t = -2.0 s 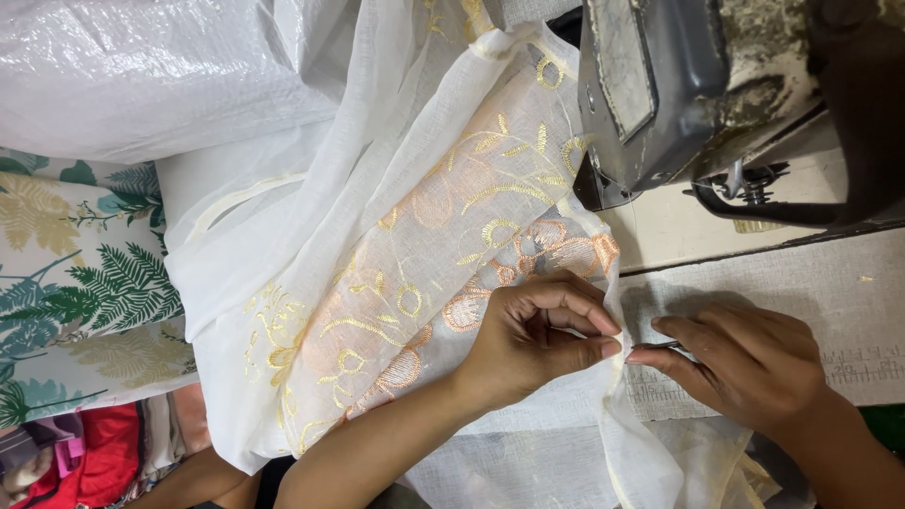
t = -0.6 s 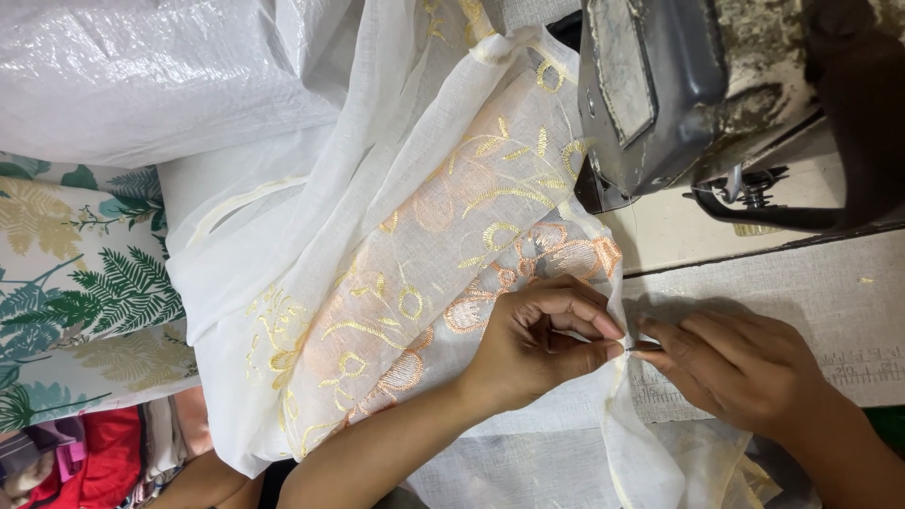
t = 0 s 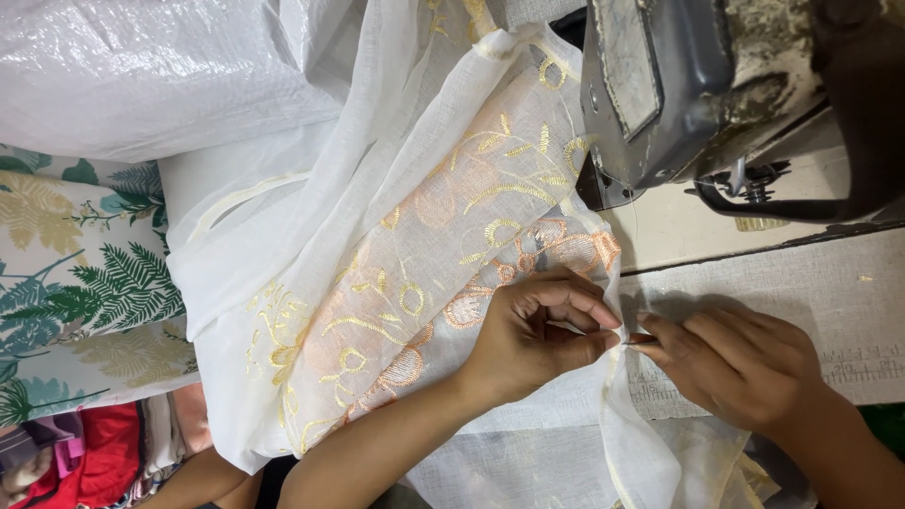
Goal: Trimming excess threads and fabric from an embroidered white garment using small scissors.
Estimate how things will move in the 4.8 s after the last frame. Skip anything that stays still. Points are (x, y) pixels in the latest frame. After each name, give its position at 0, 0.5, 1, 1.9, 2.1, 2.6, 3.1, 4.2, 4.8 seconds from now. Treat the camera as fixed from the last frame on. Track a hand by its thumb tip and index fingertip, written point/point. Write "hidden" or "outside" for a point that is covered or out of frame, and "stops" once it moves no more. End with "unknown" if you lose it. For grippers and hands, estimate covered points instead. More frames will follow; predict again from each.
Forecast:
small dark thread snips: (646, 339) (667, 344) (665, 351) (652, 341) (651, 340) (652, 340) (649, 339) stops
left hand: (618, 341)/(614, 327) (590, 331)/(616, 326) (604, 348)/(627, 325) (608, 351)/(629, 317) stops
right hand: (635, 347)/(647, 319) (640, 348)/(666, 322) (633, 351)/(668, 332) (619, 352)/(657, 329) (619, 351)/(657, 328) (619, 351)/(656, 326) (621, 349)/(652, 322) stops

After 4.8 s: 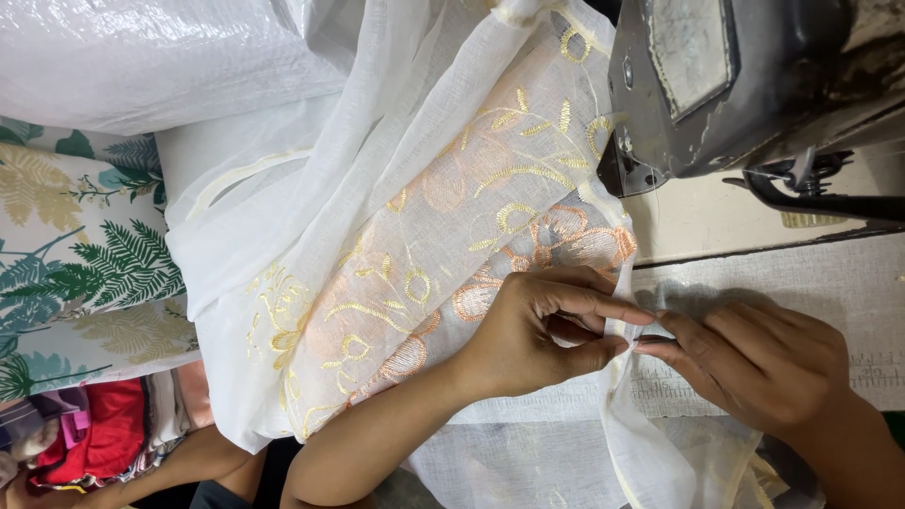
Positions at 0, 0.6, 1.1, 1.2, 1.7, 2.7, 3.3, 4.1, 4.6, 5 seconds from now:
small dark thread snips: (662, 338) (672, 344) (667, 342) (667, 341) (674, 343) (670, 346) (666, 342) (672, 338) (669, 339) (682, 338)
right hand: (636, 346)/(669, 318) (639, 350)/(670, 318) (639, 350)/(673, 319) (639, 350)/(675, 320) (639, 348)/(673, 318) (640, 352)/(672, 324) (644, 350)/(668, 317) (658, 343)/(672, 307) stops

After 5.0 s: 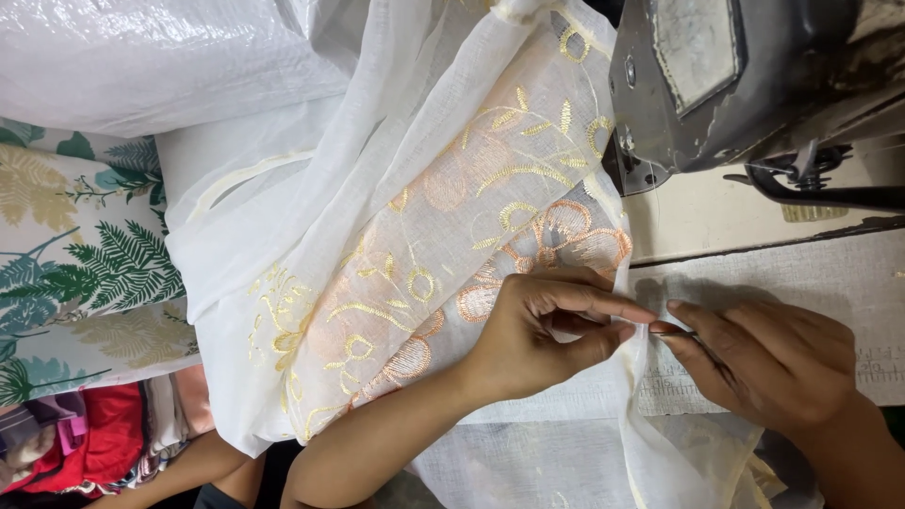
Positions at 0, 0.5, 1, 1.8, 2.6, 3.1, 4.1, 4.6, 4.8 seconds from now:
small dark thread snips: (684, 335) (679, 335) (678, 337) (681, 337) (663, 331) (659, 335) (661, 332) (651, 331) (649, 329)
left hand: (633, 330)/(652, 316) (635, 337)/(650, 316) (637, 338)/(652, 316) (636, 338)/(654, 318) (635, 339)/(651, 316) (638, 345)/(656, 319) (635, 343)/(653, 301) (626, 335)/(648, 295) (623, 335)/(648, 294)
right hand: (660, 334)/(676, 302) (663, 333)/(673, 305) (662, 337)/(673, 307) (660, 341)/(674, 306) (655, 331)/(669, 307) (661, 337)/(674, 323) (661, 333)/(670, 313) (651, 333)/(660, 312) (658, 330)/(661, 315)

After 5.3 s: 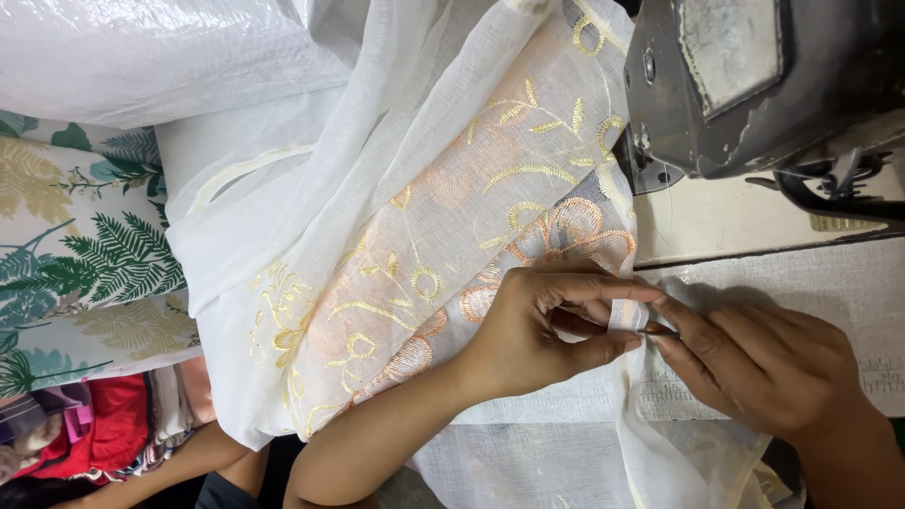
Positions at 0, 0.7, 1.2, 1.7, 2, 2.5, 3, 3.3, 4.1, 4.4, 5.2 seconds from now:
white embroidered sheer garment: (434, 236) (434, 237) (433, 240) (439, 259) (431, 260) (428, 259) (423, 262) (426, 260) (427, 260) (423, 266) (428, 259)
small dark thread snips: (662, 332) (659, 335) (709, 352) (730, 431) (785, 381) (797, 350) (820, 338) (780, 290) (768, 261) stops
left hand: (640, 338)/(657, 290) (640, 346)/(658, 295) (615, 327)/(654, 289) (607, 320)/(595, 311) (609, 339)/(602, 323) (612, 338)/(589, 307) (607, 329)/(586, 296) (610, 332)/(585, 298) (612, 340)/(590, 304) (618, 359)/(585, 283) (648, 388)/(652, 379)
right hand: (655, 334)/(668, 300) (662, 339)/(671, 316) (669, 348)/(682, 309) (686, 404)/(677, 380) (712, 371)/(700, 345) (731, 325)/(749, 275) (745, 301)/(766, 264) (778, 292)/(781, 252) (751, 312)/(728, 315) (708, 319)/(700, 314) (697, 327)/(682, 321)

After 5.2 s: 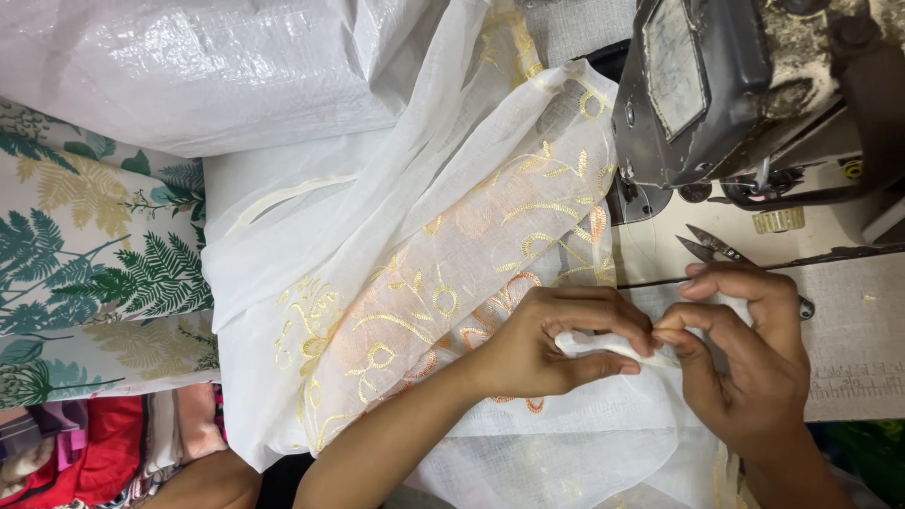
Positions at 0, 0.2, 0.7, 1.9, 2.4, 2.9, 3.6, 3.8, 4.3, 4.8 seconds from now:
small dark thread snips: (735, 263) (735, 263) (721, 276) (673, 334) (667, 350) (709, 363) (712, 385) (705, 370) (699, 333) (696, 318)
left hand: (641, 369)/(644, 359) (638, 362)/(648, 347) (617, 331)/(643, 309) (618, 357)/(645, 326) (626, 368)/(654, 331) (631, 354)/(660, 315) (631, 360)/(655, 300) (628, 358)/(648, 306) (620, 335)/(644, 331) (626, 335)/(633, 321)
right hand: (679, 321)/(667, 318) (680, 312)/(682, 299) (736, 265)/(734, 245) (644, 345)/(664, 318) (635, 352)/(652, 330) (644, 379)/(657, 338) (654, 348)/(641, 334) (650, 347)/(643, 337) (652, 332)/(653, 322) (663, 342)/(659, 309)

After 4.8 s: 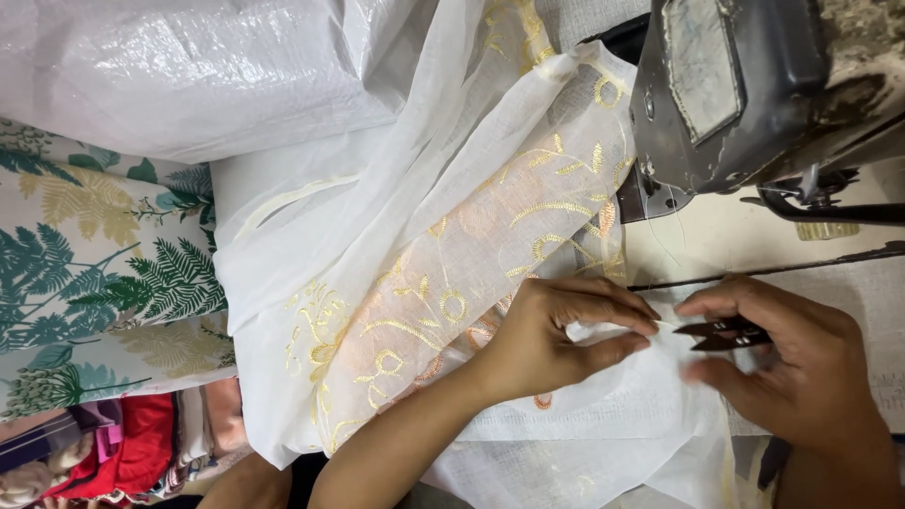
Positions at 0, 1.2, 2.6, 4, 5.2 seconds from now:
small dark thread snips: (728, 334) (687, 331) (685, 333) (724, 372) (693, 335)
left hand: (649, 349)/(656, 335) (649, 352)/(658, 323) (652, 360)/(664, 317) (647, 362)/(656, 273) (648, 351)/(668, 313)
right hand: (691, 354)/(686, 317) (650, 327)/(686, 322) (654, 329)/(685, 319) (715, 345)/(686, 338) (655, 344)/(697, 322)

